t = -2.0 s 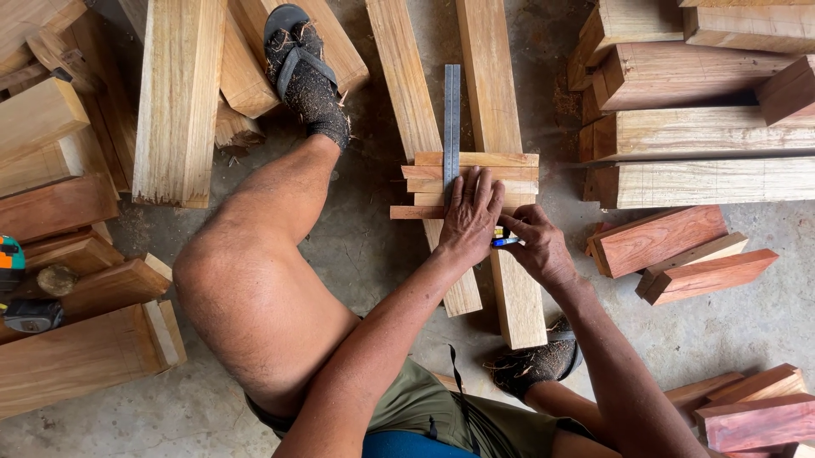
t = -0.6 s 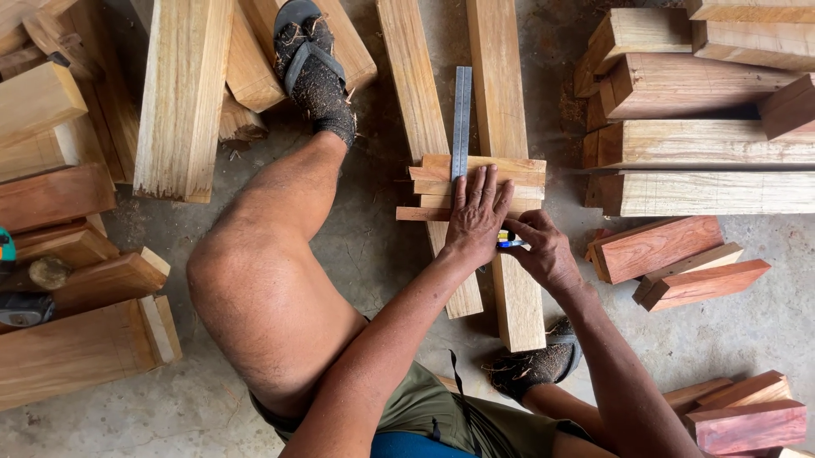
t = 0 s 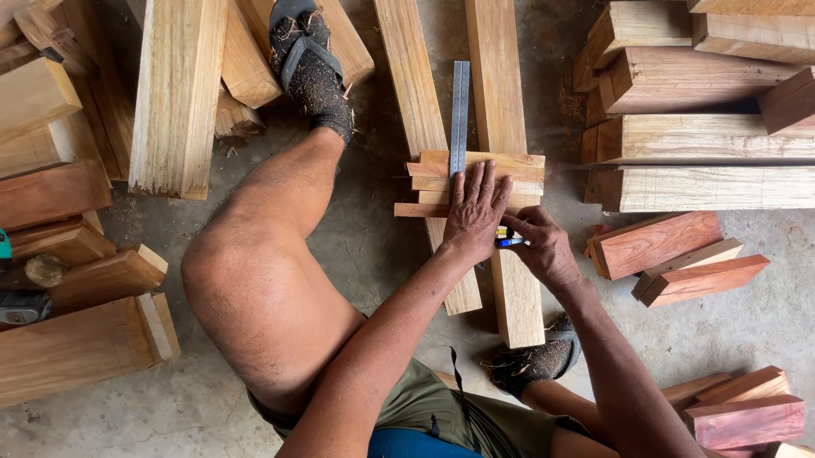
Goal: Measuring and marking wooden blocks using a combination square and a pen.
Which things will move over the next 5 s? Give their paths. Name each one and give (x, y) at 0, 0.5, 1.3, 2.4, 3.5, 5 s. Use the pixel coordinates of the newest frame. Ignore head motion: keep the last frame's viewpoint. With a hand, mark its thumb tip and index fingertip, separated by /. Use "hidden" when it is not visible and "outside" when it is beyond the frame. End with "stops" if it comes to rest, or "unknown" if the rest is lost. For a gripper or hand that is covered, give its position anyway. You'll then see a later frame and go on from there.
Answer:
metal combination square: (458, 156) (458, 156) (459, 139) (459, 138) (460, 152) (450, 154)
blue-capped pen: (513, 242) (548, 171) (444, 166) (438, 166) (508, 226) (502, 227)
left hand: (494, 226)/(508, 172) (486, 223)/(506, 173) (485, 222)/(497, 183) (485, 222)/(497, 187) (481, 216)/(512, 170) (492, 236)/(504, 174)
right hand: (507, 246)/(502, 214) (538, 185)/(535, 181) (436, 174)/(452, 166) (431, 173)/(442, 164) (505, 247)/(503, 212) (495, 243)/(496, 214)

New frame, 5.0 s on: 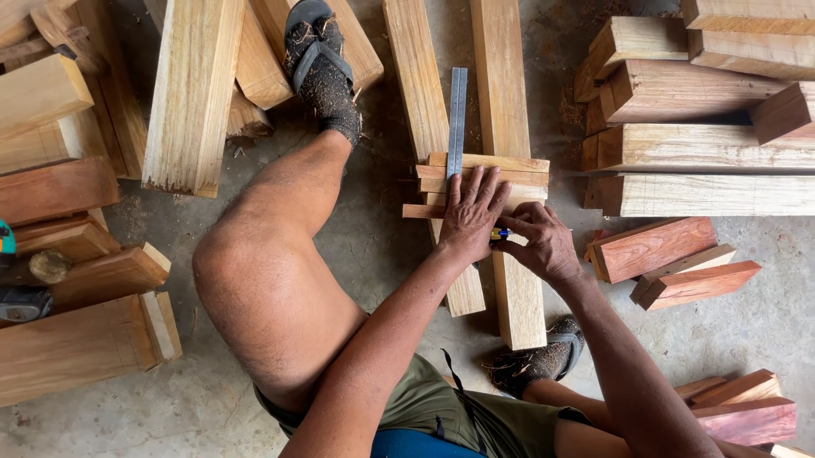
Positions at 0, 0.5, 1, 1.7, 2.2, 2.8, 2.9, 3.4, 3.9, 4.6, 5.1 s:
metal combination square: (455, 160) (456, 162) (457, 162) (458, 140) (460, 148) (453, 167) (452, 161) (579, 166) (658, 124) (618, 189) (671, 168)
blue-capped pen: (506, 233) (507, 227) (472, 172) (443, 162) (445, 174) (531, 136) (597, 200) (561, 244) (588, 231) (617, 261) (642, 253)
left hand: (495, 242)/(508, 181) (491, 233)/(509, 181) (484, 241)/(497, 196) (483, 232)/(501, 188) (482, 233)/(500, 191) (481, 240)/(502, 186) (504, 234)/(511, 191) (559, 206)/(556, 173) (621, 204)/(615, 153) unknown
right hand: (498, 249)/(500, 220) (505, 239)/(503, 221) (466, 173)/(462, 170) (437, 166)/(443, 158) (439, 175)/(445, 172) (519, 142)/(521, 131) (564, 185)/(562, 182) (561, 222)/(549, 201) (602, 210)/(610, 169) (589, 244)/(598, 228) outside

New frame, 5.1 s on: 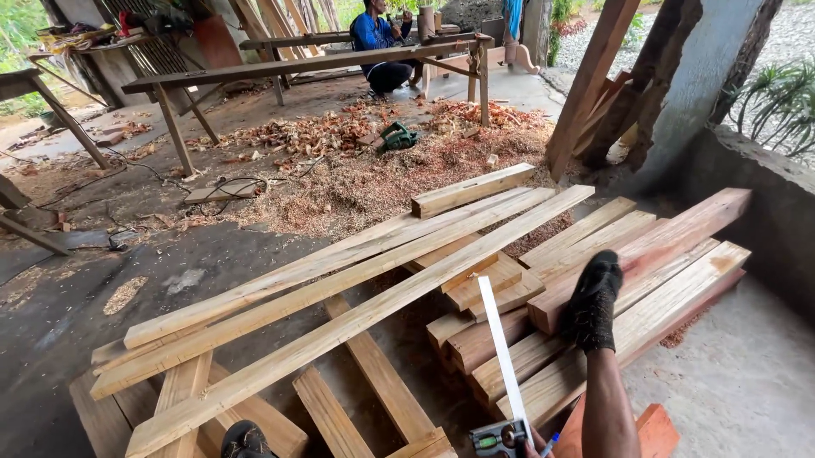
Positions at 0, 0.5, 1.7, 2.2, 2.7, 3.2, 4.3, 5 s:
metal combination square: (507, 375) (528, 389) (521, 377) (522, 379) (518, 384) (514, 390) (437, 437) (435, 430)
blue-capped pen: (548, 448) (563, 452) (549, 451) (550, 448) outside outside outside outside
right hand: (592, 272)/(601, 254) (605, 312)/(629, 299) (540, 430)/(529, 413) (541, 429)/(525, 413) (542, 444)/(528, 424) (540, 449)/(525, 430) outside outside

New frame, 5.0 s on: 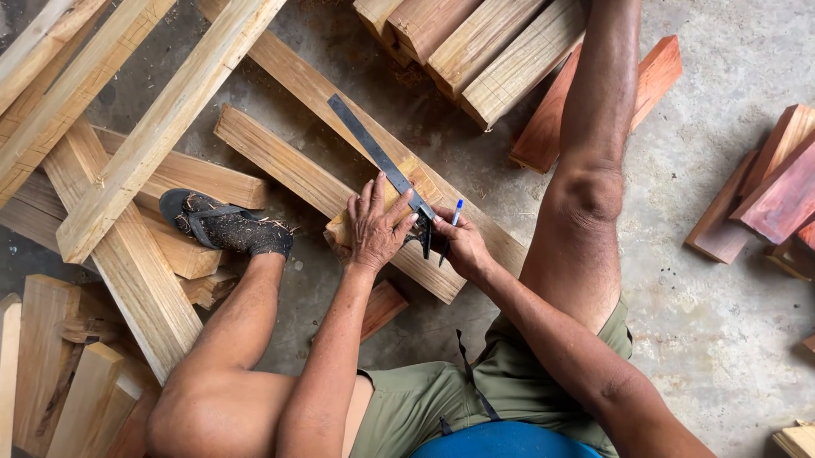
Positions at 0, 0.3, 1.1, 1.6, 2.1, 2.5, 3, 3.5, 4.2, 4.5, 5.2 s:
blue-capped pen: (451, 232) (448, 231) (447, 231) (448, 232) (469, 207) (433, 173) (425, 178) (425, 161) (450, 222) (451, 220) (457, 214)
right hand: (437, 219)/(428, 208) (435, 218)/(423, 207) (436, 217)/(423, 205) (436, 216)/(422, 206) (470, 186)/(453, 192) (421, 176)/(415, 165) (417, 180)/(408, 172) (415, 164)/(409, 157) (438, 209)/(430, 209) (438, 209)/(428, 203) (444, 204)/(434, 197)

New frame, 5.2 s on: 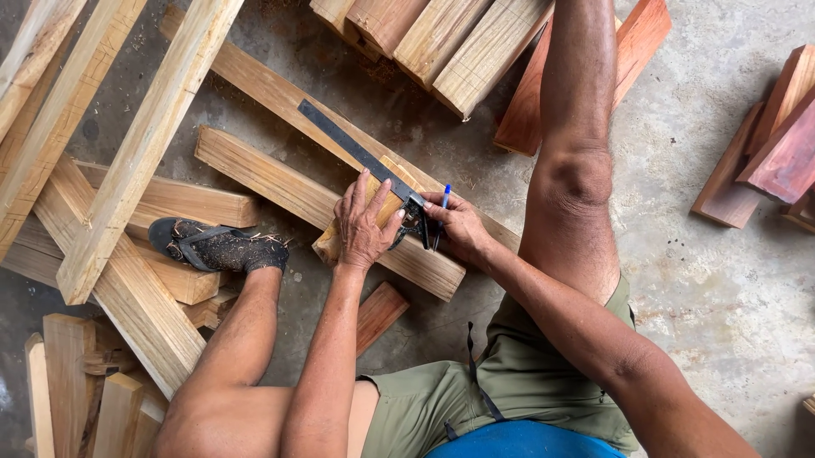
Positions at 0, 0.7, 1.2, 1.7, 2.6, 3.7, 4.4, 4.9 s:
metal combination square: (373, 167) (374, 164) (374, 166) (384, 170) (381, 170) (307, 243) (353, 224) (346, 210)
blue-capped pen: (442, 211) (443, 208) (453, 186) (418, 173) (409, 165) (403, 272) (427, 241) (421, 228)
left hand: (400, 214)/(387, 180) (402, 211)/(392, 182) (400, 212)/(391, 182) (406, 224)/(401, 191) (407, 222)/(404, 187) (320, 262)/(317, 240) (350, 253)/(336, 239) (406, 220)/(386, 187)
right hand: (428, 203)/(418, 196) (429, 201)/(417, 192) (439, 187)/(430, 186) (411, 175)/(404, 165) (404, 169)/(396, 159) (371, 303)/(365, 263) (419, 251)/(407, 230) (413, 234)/(390, 216)

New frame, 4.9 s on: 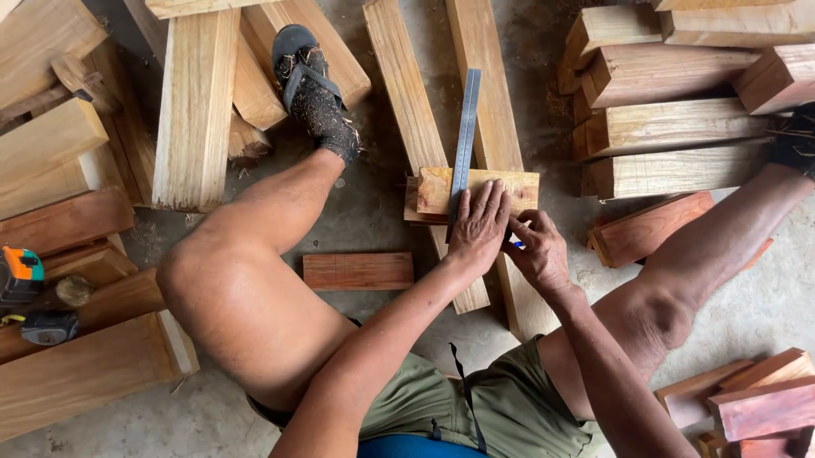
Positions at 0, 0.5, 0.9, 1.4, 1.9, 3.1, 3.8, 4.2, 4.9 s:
metal combination square: (461, 172) (458, 166) (458, 164) (459, 163) (460, 163) (462, 142) (466, 145) (459, 169) (462, 159)
blue-capped pen: (518, 244) (519, 240) (521, 240) (522, 239) (523, 239) (451, 174) (444, 176) (444, 148) (504, 180)
left hand: (487, 222)/(506, 186) (494, 223)/(508, 185) (497, 224)/(510, 184) (500, 225)/(511, 183) (499, 224)/(511, 184) (491, 217)/(496, 194) (499, 210)/(496, 189) (493, 223)/(511, 194) (498, 215)/(508, 188)
right hand: (503, 242)/(504, 213) (498, 243)/(504, 211) (500, 242)/(503, 212) (501, 240)/(504, 210) (501, 241)/(504, 210) (447, 177)/(444, 166) (435, 180)/(445, 171) (437, 145)/(440, 142) (489, 195)/(488, 181)

